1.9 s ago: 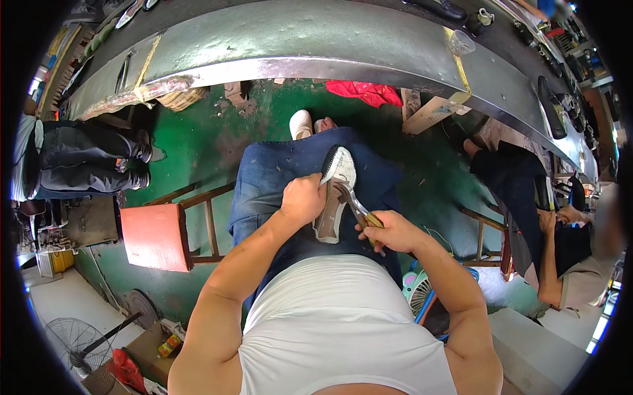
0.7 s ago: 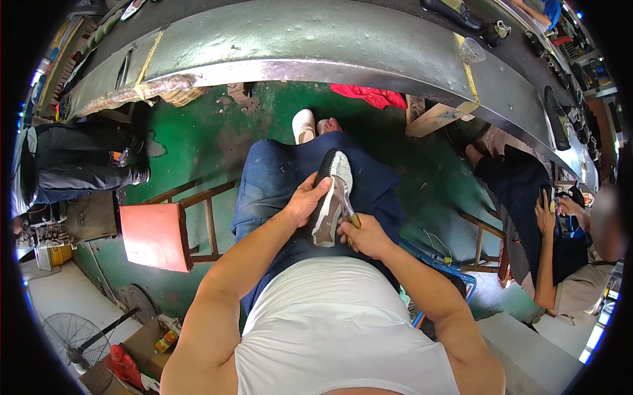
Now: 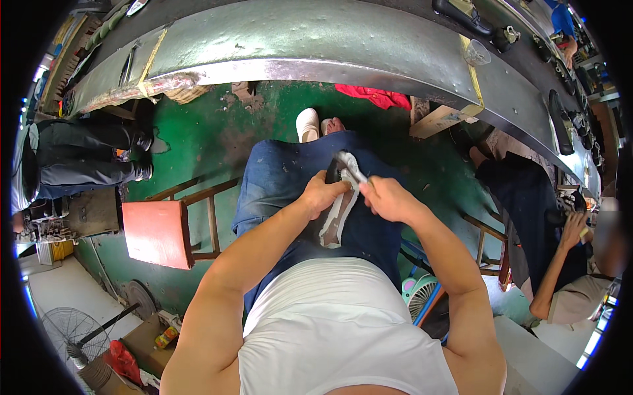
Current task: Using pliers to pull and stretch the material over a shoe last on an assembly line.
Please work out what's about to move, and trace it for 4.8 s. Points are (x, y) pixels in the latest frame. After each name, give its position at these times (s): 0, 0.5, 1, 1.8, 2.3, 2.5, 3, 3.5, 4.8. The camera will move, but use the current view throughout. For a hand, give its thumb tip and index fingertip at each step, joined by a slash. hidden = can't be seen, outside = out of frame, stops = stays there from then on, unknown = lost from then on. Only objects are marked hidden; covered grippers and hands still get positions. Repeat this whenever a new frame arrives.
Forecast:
lasting pliers with yellow handles: (356, 176) (353, 219) (359, 227) (358, 207) (374, 187) (388, 190) (386, 185) (394, 154) (431, 54)
black shoe on a last: (338, 199) (336, 199) (339, 201) (339, 198) (338, 195) (324, 180) (294, 88) (304, 66) outside
left hand: (347, 183)/(338, 179) (345, 183)/(342, 179) (343, 205)/(332, 176) (339, 229)/(317, 181) (338, 202)/(319, 174) (317, 173)/(326, 166) (261, 81)/(312, 79) (274, 56)/(319, 58) (296, 122)/(287, 97)
right hand: (361, 183)/(372, 198) (367, 234)/(370, 224) (380, 241)/(384, 237) (363, 217)/(373, 221) (377, 194)/(371, 205) (392, 195)/(380, 204) (389, 193)/(379, 203) (397, 171)/(404, 162) (437, 64)/(450, 49)

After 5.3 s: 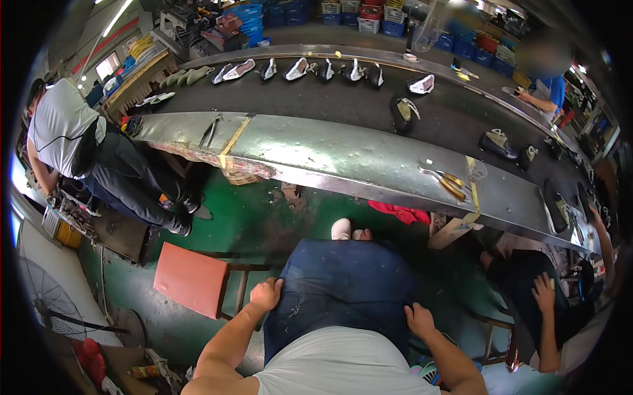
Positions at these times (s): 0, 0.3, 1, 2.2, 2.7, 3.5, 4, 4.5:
left hand: (282, 280)/(275, 284) (279, 285)/(275, 277) (289, 319)/(285, 298) unknown
right hand: (406, 308)/(413, 306) (430, 328)/(435, 328) (395, 320)/(405, 300) (425, 184)/(441, 170) (426, 183)/(441, 169) (436, 187)/(448, 173) (445, 186)/(442, 172) (426, 164)/(422, 151)

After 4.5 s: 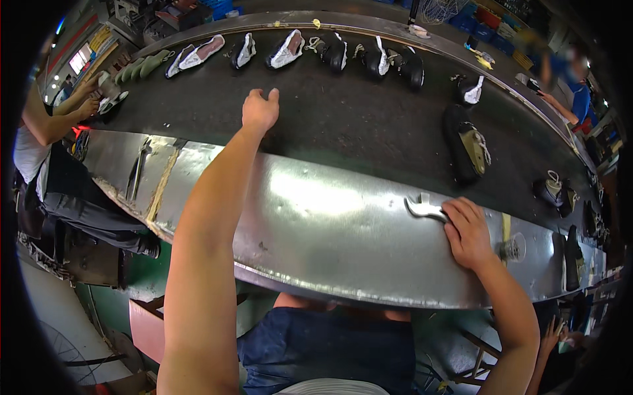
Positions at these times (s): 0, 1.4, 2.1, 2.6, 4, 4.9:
lasting pliers with yellow handles: (437, 212) (420, 209) (393, 336) (375, 350) (346, 348) (344, 333)
black shoe on a last: (286, 49) (239, 141) (247, 268) outside outside outside
black shoe on a last: (243, 51) (226, 125) (221, 170) stops
left hand: (274, 90)/(258, 91) (228, 163)/(210, 168) (297, 176)/(267, 148) (306, 337)/(293, 287) (312, 350)/(315, 329) (314, 343)/(318, 326)
right hand: (449, 227)/(446, 206) (433, 225)/(442, 200) (391, 371)/(384, 371) (364, 390)/(367, 381) (337, 389)/(331, 384) (339, 369)/(343, 361)

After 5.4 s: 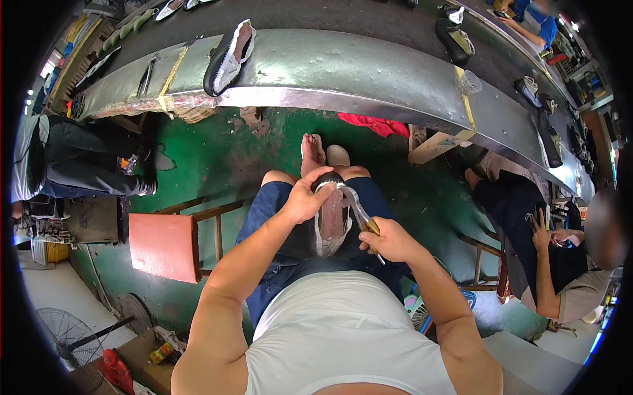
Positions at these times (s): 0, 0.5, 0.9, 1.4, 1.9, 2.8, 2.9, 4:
lasting pliers with yellow handles: (361, 214) (355, 195) (367, 191) (364, 225) (346, 231) (353, 177) (353, 180) (384, 214)
black shoe on a last: (331, 214) (335, 213) (338, 211) (337, 211) (335, 210) (334, 204) (336, 205) (324, 203)
left hand: (333, 187)/(333, 171) (335, 188)/(336, 171) (330, 224)/(331, 193) (330, 242)/(316, 204) (316, 208)/(320, 207) (333, 215)/(333, 194) (335, 215)/(335, 194) (342, 191)/(342, 143)
right hand: (359, 233)/(363, 235) (356, 209)/(361, 214) (352, 216)/(370, 207) (378, 239)/(373, 218) (361, 244)/(363, 235) (361, 204)/(371, 204) (357, 203)/(368, 204) (381, 230)/(376, 228)

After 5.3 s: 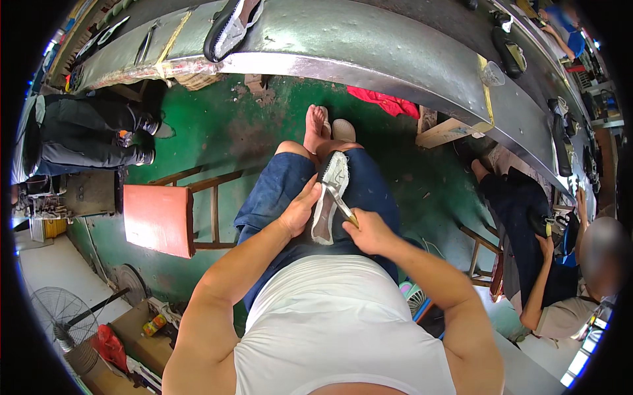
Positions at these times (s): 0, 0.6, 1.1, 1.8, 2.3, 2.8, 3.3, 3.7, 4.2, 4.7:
lasting pliers with yellow handles: (343, 207) (352, 206) (346, 201) (359, 175) (352, 183) (361, 214) (367, 216) (359, 218) (375, 204) (368, 187)
black shoe on a last: (329, 197) (336, 197) (335, 194) (336, 196) (334, 197) (332, 198) (341, 204) stops
left hand: (319, 182)/(324, 175) (332, 190)/(328, 166) (326, 187)/(327, 167) (339, 189)/(320, 166) (339, 190)/(325, 172) (339, 193)/(330, 177) (330, 218)/(326, 195) (333, 222)/(329, 191) (347, 194)/(345, 183) (350, 203)/(345, 183)
right hand: (344, 223)/(351, 220) (351, 224)/(349, 225) (340, 214)/(342, 224) (359, 177)/(361, 193) (356, 194)/(366, 198) (368, 232)/(377, 235) (370, 236)/(376, 239) (362, 235)/(370, 231) (380, 224)/(387, 227) (373, 200)/(377, 205)

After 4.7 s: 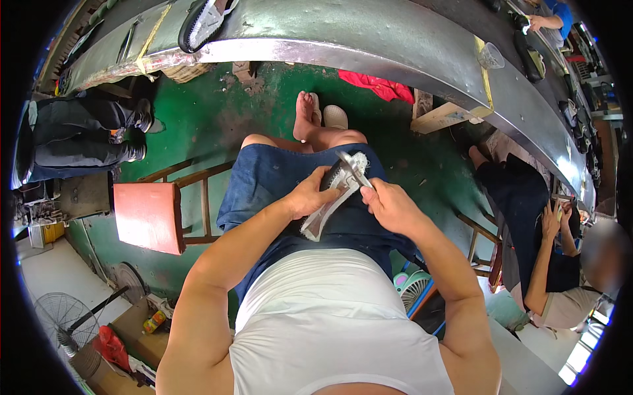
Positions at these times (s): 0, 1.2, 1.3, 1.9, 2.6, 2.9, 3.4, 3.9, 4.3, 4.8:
lasting pliers with yellow handles: (359, 176) (429, 42) (428, 42) (426, 36) (425, 62) (378, 178) (348, 174) (351, 170) (342, 173) (370, 183)
black shoe on a last: (333, 195) outside outside outside outside outside outside outside outside hidden
black shoe on a last: (206, 20) (206, 20) (206, 20) (189, 28) (318, 174) (321, 175) (321, 174) (322, 175) (318, 174) (328, 221)
left hand: (341, 192)/(336, 172) outside outside outside (318, 160)/(318, 129) (323, 155)/(322, 127) (322, 148)/(323, 122) (321, 145)/(322, 125) (319, 147)/(321, 128) (329, 249)/(325, 192)
right hand: (364, 190)/(370, 195) (434, 53)/(444, 46) (432, 52)/(443, 45) (432, 48)/(443, 41) (427, 83)/(448, 67) (379, 200)/(377, 195) (349, 198)/(339, 197) (348, 194)/(346, 195) (349, 193)/(352, 184) (350, 210)/(351, 193)

